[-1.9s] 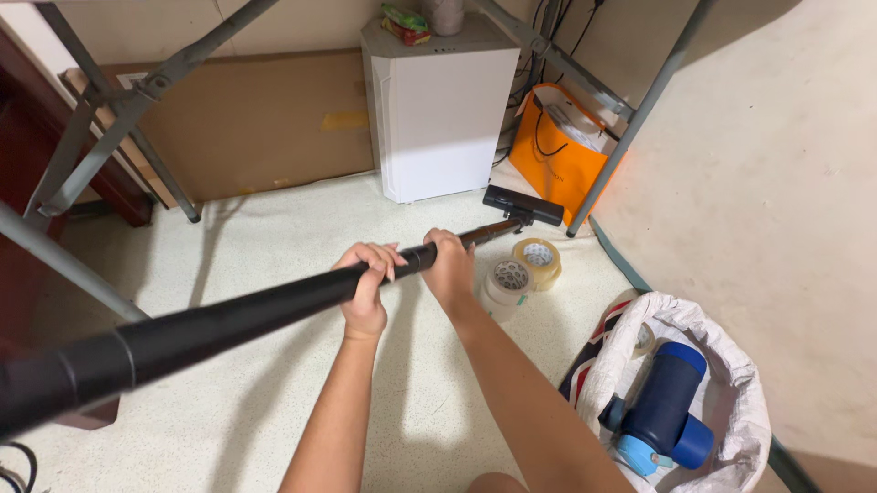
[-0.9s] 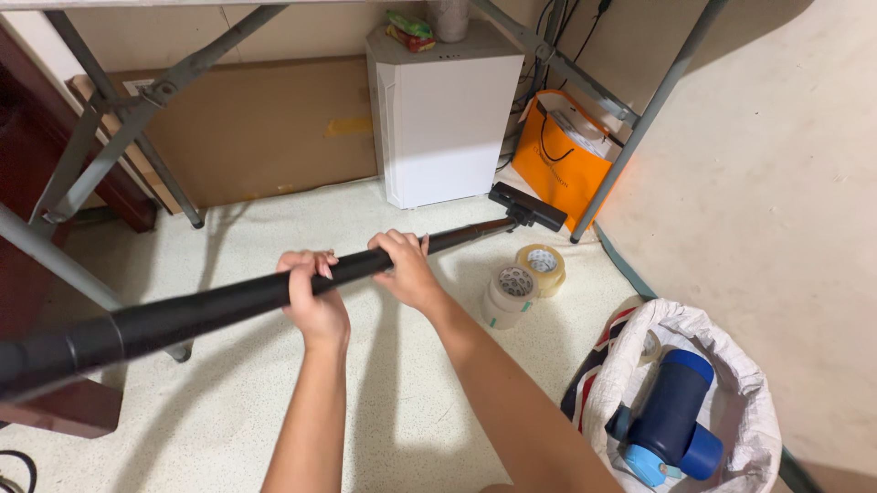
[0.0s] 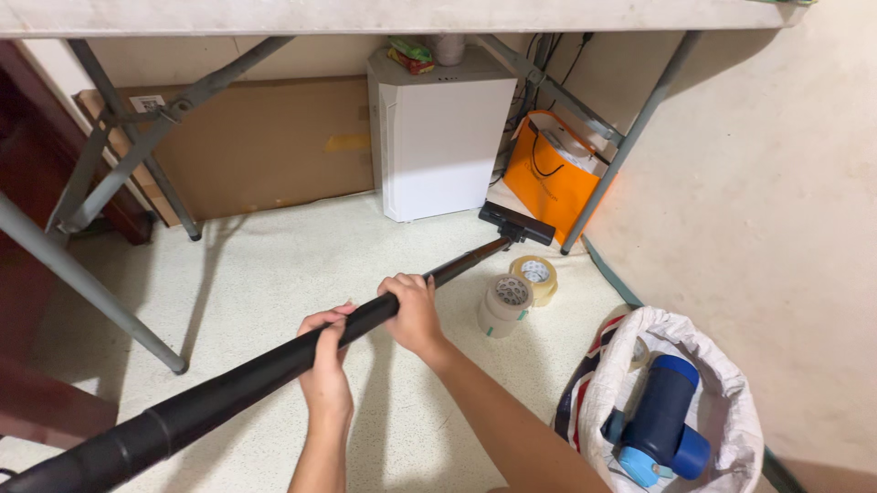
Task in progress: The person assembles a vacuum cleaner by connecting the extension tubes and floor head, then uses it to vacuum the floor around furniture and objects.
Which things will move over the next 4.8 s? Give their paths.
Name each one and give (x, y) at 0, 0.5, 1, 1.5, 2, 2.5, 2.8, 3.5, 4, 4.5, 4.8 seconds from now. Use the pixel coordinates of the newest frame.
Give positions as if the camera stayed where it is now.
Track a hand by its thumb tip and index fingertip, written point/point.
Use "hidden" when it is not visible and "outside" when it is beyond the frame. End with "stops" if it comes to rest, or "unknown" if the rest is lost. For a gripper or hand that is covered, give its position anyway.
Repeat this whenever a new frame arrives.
black vacuum wand with floor head: (378, 308) (351, 339) (385, 321) (412, 284) (420, 285) (415, 303) (424, 303) (424, 332) (452, 347) (479, 396) (479, 382)
orange paper shopping bag: (551, 179) (551, 179) (551, 179) (551, 179) (528, 188) (537, 198) (558, 211) (631, 258) (653, 279) stops
left hand: (336, 324)/(343, 319) (197, 383)/(196, 389) (410, 287)/(404, 280) (419, 268)/(426, 277) (428, 273)/(433, 284) (428, 288)/(434, 291) (440, 280)/(445, 283) (478, 297)/(455, 270) (470, 356)/(435, 314) outside outside
right hand: (383, 307)/(383, 299) (311, 359)/(313, 344) (455, 261)/(451, 247) (556, 210)/(559, 190) (523, 190)/(519, 190) (553, 164)/(546, 157) (613, 181)/(605, 175) (711, 238)/(716, 234) (443, 367)/(448, 342) (460, 364)/(464, 355) (460, 343)/(462, 334)

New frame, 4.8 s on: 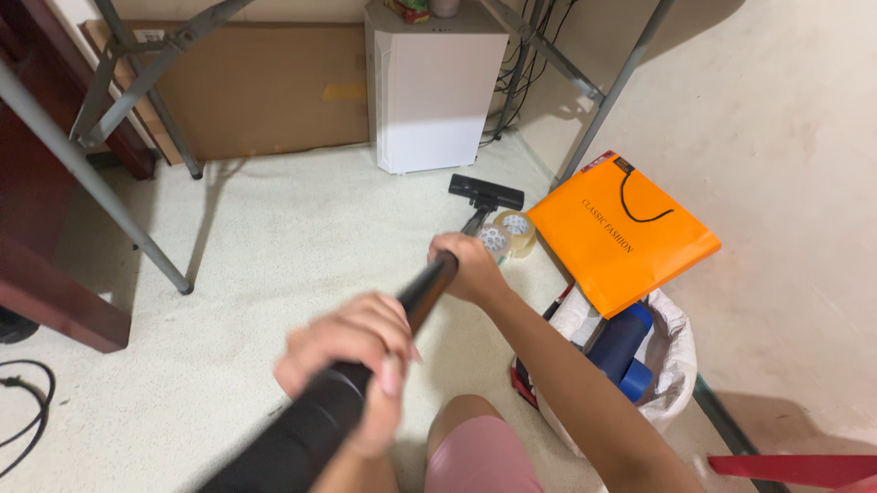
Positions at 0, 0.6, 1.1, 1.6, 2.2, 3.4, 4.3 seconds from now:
black vacuum wand with floor head: (438, 274) (380, 208) (390, 200) (380, 201) (365, 162) (369, 253) (357, 216)
left hand: (405, 352)/(392, 362) (283, 214)/(291, 215) (325, 197)/(323, 202) (289, 198)/(285, 201) (264, 150)/(263, 153) (340, 286)/(315, 277) (328, 227)/(296, 233)
right hand: (433, 267)/(435, 260) (400, 209)/(401, 203) (388, 205)/(402, 198) (388, 187)/(395, 193) (372, 157)/(382, 164) (394, 226)/(407, 231) (379, 201)/(404, 208)

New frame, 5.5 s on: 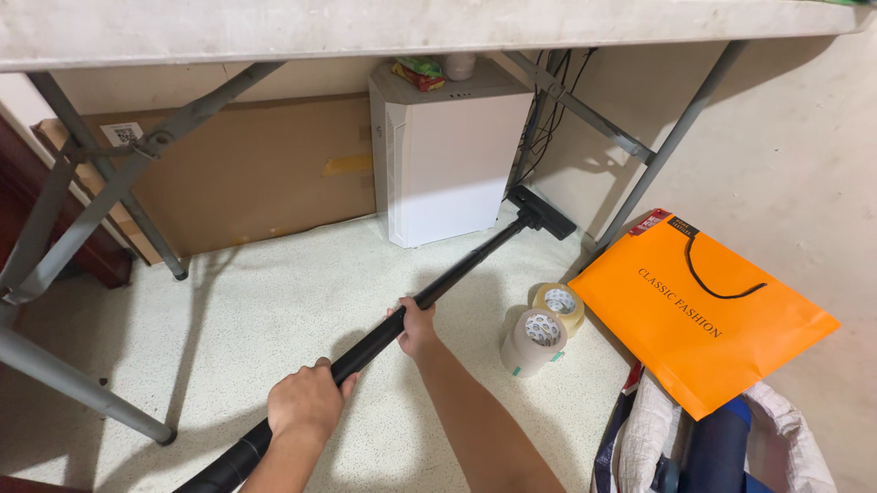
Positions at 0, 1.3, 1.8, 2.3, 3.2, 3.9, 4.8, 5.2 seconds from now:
black vacuum wand with floor head: (386, 331) (397, 328) (402, 339) (383, 344) (391, 374) (360, 395) (367, 328) (370, 339)
left hand: (359, 377)/(322, 387) (365, 383)/(335, 381) (382, 400)/(348, 394) (358, 403)/(311, 402) (368, 429)/(331, 433) (319, 473)/(275, 464) (329, 373)/(296, 365) (336, 387)/(305, 376)
right hand: (401, 300)/(423, 298) (405, 299)/(451, 298) (413, 307)/(459, 301) (401, 310)/(445, 302) (410, 336)/(451, 324) (388, 351)/(437, 346) (387, 302)/(430, 305) (389, 309)/(426, 303)

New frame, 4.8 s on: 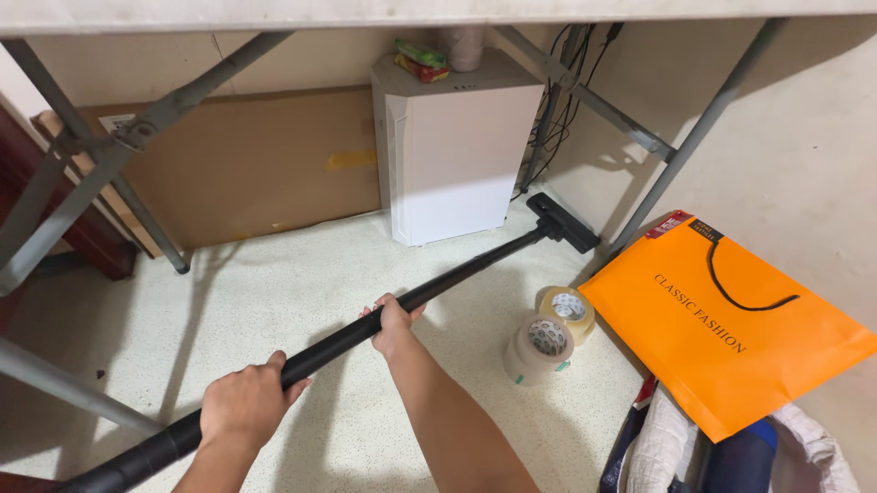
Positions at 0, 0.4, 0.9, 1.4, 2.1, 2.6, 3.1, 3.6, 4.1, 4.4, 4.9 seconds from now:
black vacuum wand with floor head: (355, 331) (359, 342) (362, 340) (367, 364) (340, 473) (333, 453) (381, 394) (396, 389) (359, 371) (389, 366) (392, 365)
left hand: (310, 381)/(276, 370) (317, 395)/(287, 381) (319, 396)/(290, 381) (329, 428)/(295, 426) outside outside (343, 469)/(301, 485) (368, 471)/(319, 491) (321, 447)/(258, 480) (366, 438)/(327, 449) (366, 436)/(329, 446)
right hand: (378, 304)/(425, 307) (381, 311)/(421, 304) (382, 311)/(421, 305) (389, 325)/(433, 317) (371, 407)/(432, 389) (364, 396)/(423, 379) (397, 355)/(452, 337) (410, 347)/(461, 328) (382, 333)/(440, 331) (403, 329)/(450, 319) (405, 330)/(457, 322)

